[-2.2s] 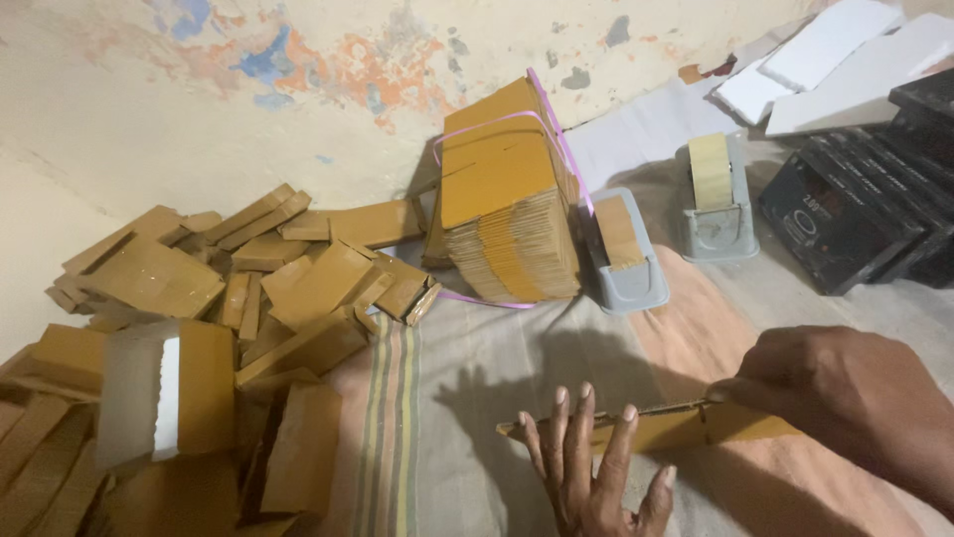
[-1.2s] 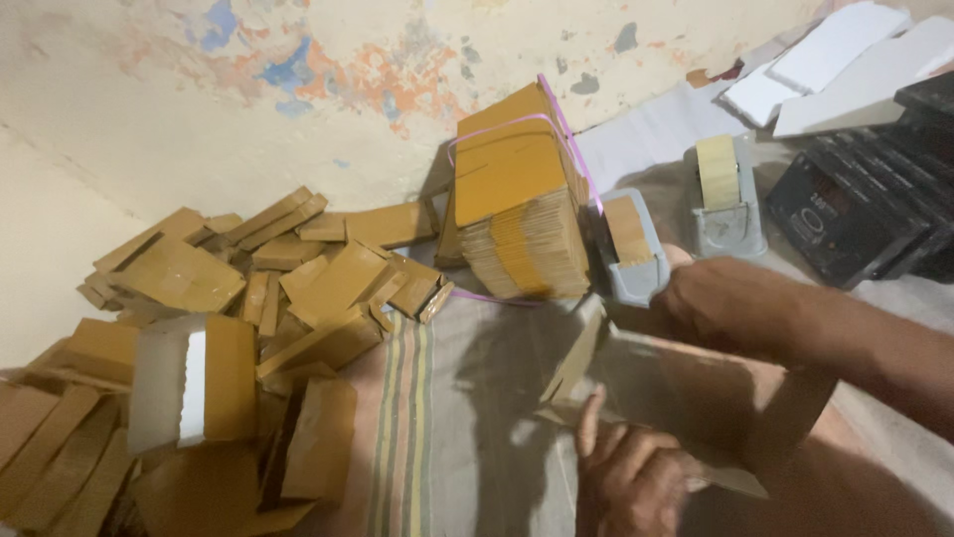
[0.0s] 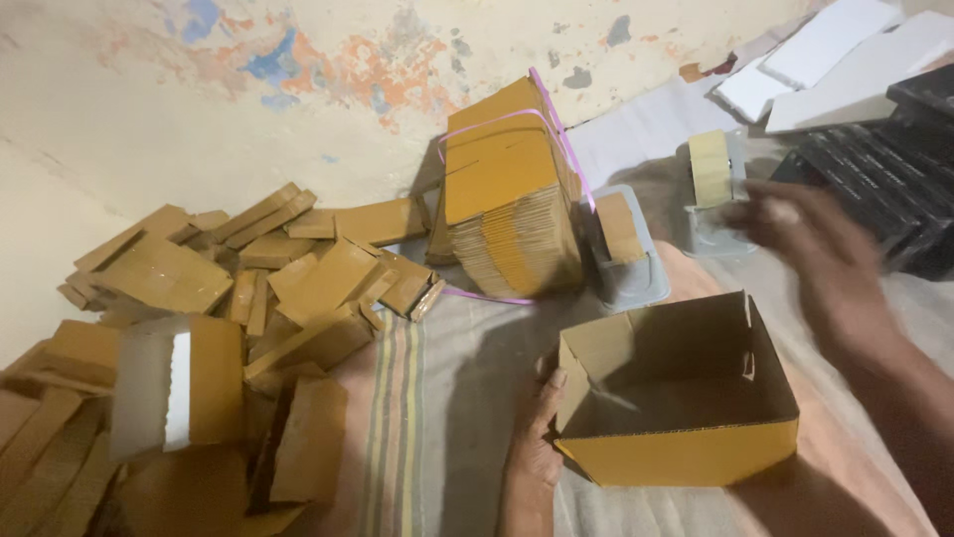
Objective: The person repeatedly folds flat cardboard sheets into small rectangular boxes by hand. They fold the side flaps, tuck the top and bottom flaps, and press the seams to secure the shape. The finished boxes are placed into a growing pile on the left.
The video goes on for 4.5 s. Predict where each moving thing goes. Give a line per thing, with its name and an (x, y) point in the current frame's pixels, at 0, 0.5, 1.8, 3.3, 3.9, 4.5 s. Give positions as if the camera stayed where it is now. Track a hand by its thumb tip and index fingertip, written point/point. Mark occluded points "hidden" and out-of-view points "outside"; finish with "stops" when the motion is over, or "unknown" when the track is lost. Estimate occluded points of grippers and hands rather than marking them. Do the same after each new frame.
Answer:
small yellow-brown cardboard box: (677, 395) (680, 402) (680, 421) stops
left hand: (559, 381)/(566, 349) (547, 372)/(592, 343) (538, 447)/(586, 379) (545, 405)/(545, 365) (548, 423)/(574, 369) (631, 402)/(593, 356)
right hand: (779, 220)/(756, 198) (712, 369)/(716, 335) (788, 419)/(721, 354) (580, 491)/(574, 383) (596, 428)/(602, 365) (679, 400)/(697, 333)

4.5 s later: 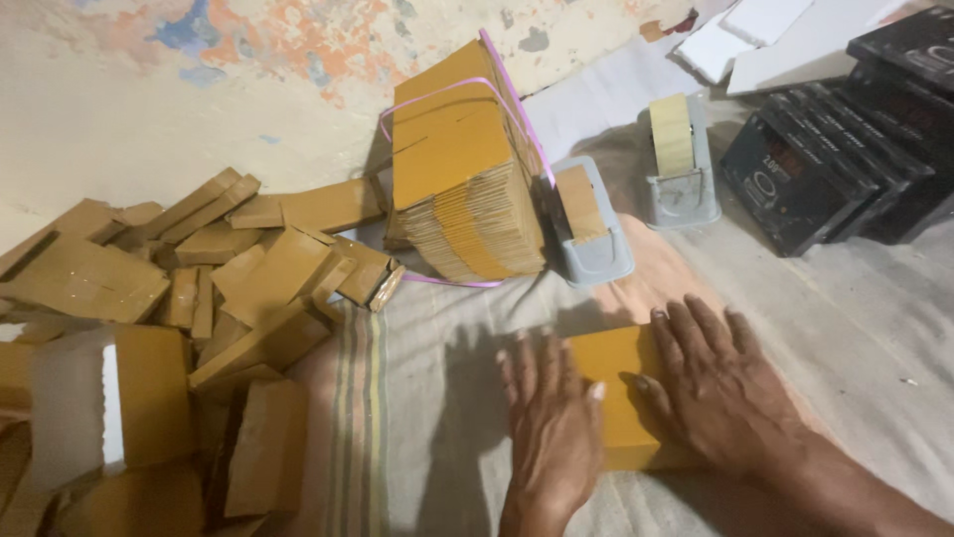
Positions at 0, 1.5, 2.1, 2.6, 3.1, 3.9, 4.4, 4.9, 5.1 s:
small yellow-brown cardboard box: (644, 394) (641, 395) (633, 371) (624, 373) (623, 374) (627, 371) (628, 370) (619, 368) (621, 362)
left hand: (598, 384)/(558, 340) (614, 345)/(579, 340) (582, 331)/(549, 329) (559, 330)/(547, 337) (551, 337)/(546, 345) (577, 318)/(566, 328) (572, 322)/(562, 337) (498, 347)/(519, 307) (513, 389)/(545, 360)
right hand: (645, 379)/(661, 310) (668, 366)/(667, 306) (634, 326)/(644, 302) (616, 325)/(629, 311) (611, 323)/(621, 317) (608, 349)/(626, 279) (651, 424)/(646, 320) (617, 427)/(603, 306) (632, 422)/(608, 312)

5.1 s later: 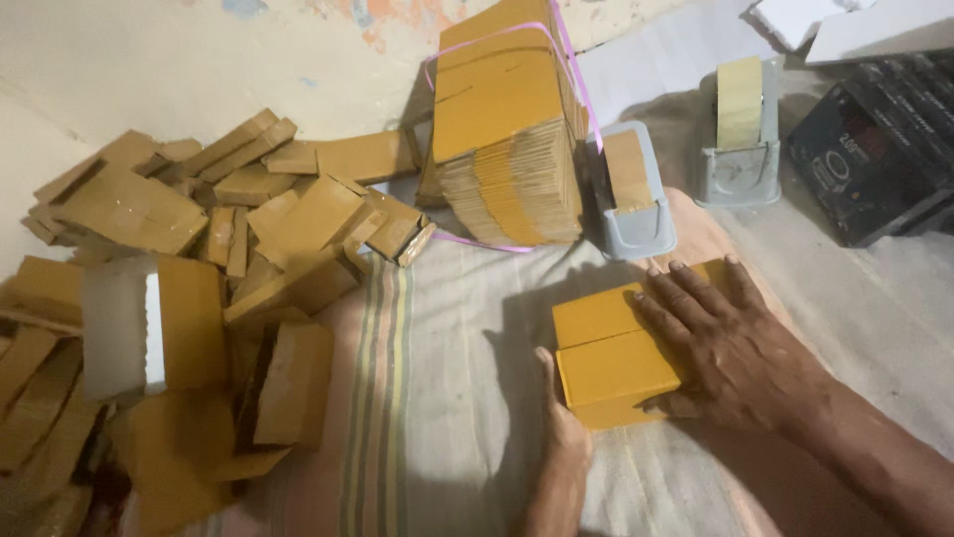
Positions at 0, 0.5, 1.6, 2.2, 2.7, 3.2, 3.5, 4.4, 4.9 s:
left hand: (534, 356)/(570, 332) (513, 352)/(552, 307) (670, 325)/(642, 271) (677, 327)/(667, 274) (676, 327)/(664, 272) (673, 325)/(663, 273) (669, 324)/(667, 275) (664, 390)/(629, 310) (657, 397)/(622, 329)
right hand: (655, 401)/(644, 288) (649, 401)/(644, 289) (769, 280)/(705, 264) (772, 262)/(707, 251) (761, 262)/(708, 254) (757, 319)/(710, 271) (704, 392)/(756, 268) (688, 400)/(656, 324) (688, 397)/(664, 323)

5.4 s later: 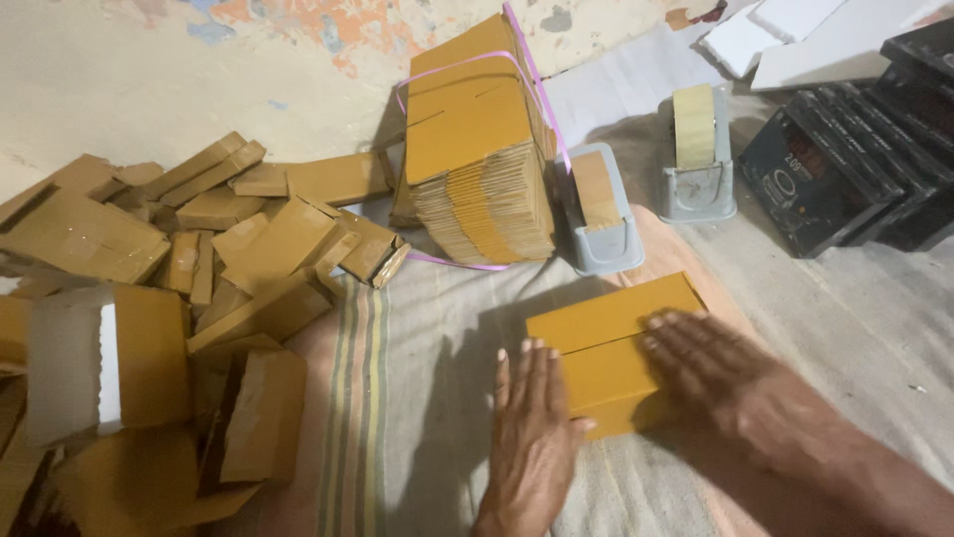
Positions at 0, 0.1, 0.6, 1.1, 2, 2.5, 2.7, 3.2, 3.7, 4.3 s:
left hand: (594, 422)/(549, 352) (618, 425)/(589, 351) (607, 422)/(566, 349) (606, 423)/(563, 346) (585, 409)/(559, 346) (598, 364)/(569, 350) (597, 333)/(565, 316) (604, 293)/(585, 295) (601, 312)/(574, 310) (592, 313)/(569, 294)
right hand: (680, 399)/(640, 335) (636, 437)/(611, 360) (656, 438)/(636, 334) (637, 413)/(656, 300) (563, 428)/(572, 326) (623, 324)/(648, 263) (633, 312)/(668, 253) (614, 306)/(639, 292) (628, 311)/(655, 294) (636, 308)/(647, 283)

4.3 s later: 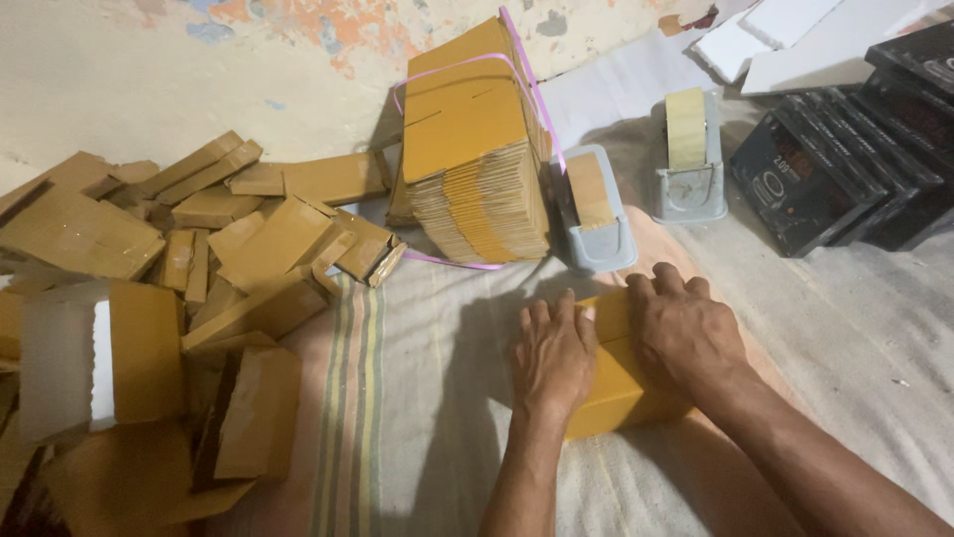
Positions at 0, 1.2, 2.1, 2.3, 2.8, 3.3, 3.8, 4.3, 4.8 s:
small yellow-brown cardboard box: (617, 362) (618, 360) (615, 362) (614, 362) (619, 356) (583, 282) (604, 381) (605, 388) (609, 398)
left hand: (585, 311)/(563, 293) (589, 325)/(565, 298) (590, 327)/(559, 304) (586, 326)/(560, 301) (565, 339)/(545, 332) (540, 340)/(510, 309) (463, 396)/(496, 372) (501, 393)/(502, 357) (521, 418)/(505, 355)
right hand: (629, 306)/(639, 282) (625, 322)/(641, 286) (623, 318)/(648, 296) (620, 319)/(652, 300) (652, 316)/(692, 306) (654, 323)/(660, 253) (724, 393)/(703, 367) (680, 360)/(672, 332) (661, 380)/(665, 331)

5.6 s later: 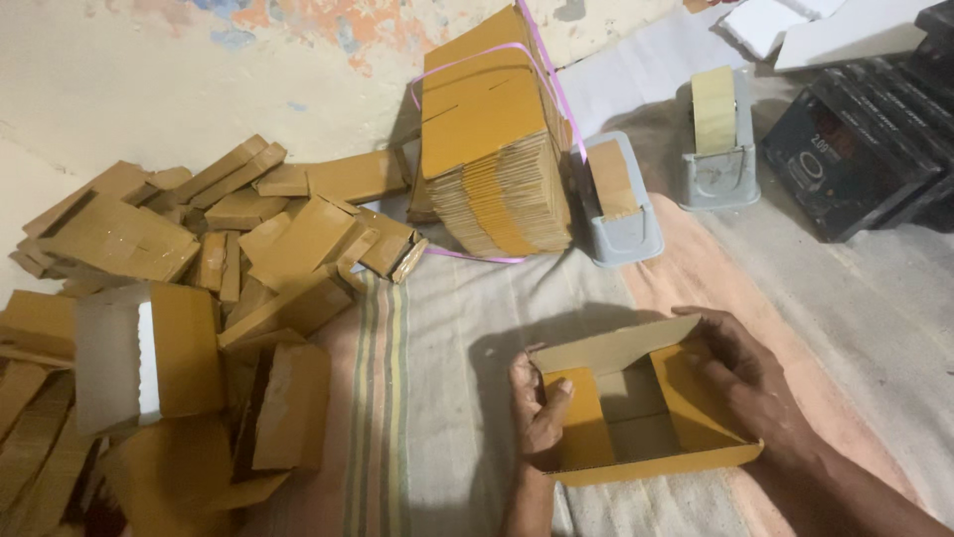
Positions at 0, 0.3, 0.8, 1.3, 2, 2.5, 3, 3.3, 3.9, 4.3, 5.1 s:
small yellow-brown cardboard box: (641, 403) (646, 415) (644, 426) (639, 424) (642, 424) (641, 429) (647, 428) (626, 427) (648, 426) (641, 424) (638, 393)
left hand: (564, 385)/(544, 355) (563, 397)/(581, 379) (525, 421)/(579, 368) (566, 416)/(544, 383) (489, 439)/(515, 393) (545, 455)/(546, 397) (518, 449)/(535, 397) (574, 419)/(550, 386) (631, 363)/(620, 372) (665, 370)/(646, 375) (649, 466)/(578, 366)
right hand: (697, 353)/(682, 330) (706, 358)/(682, 362) (732, 452)/(683, 395) (703, 403)/(701, 358) (530, 461)/(525, 391) (640, 434)/(641, 355) (542, 448)/(534, 376) (637, 436)/(655, 361) (657, 445)/(685, 372) (658, 448)/(678, 375) (688, 457)/(644, 371)

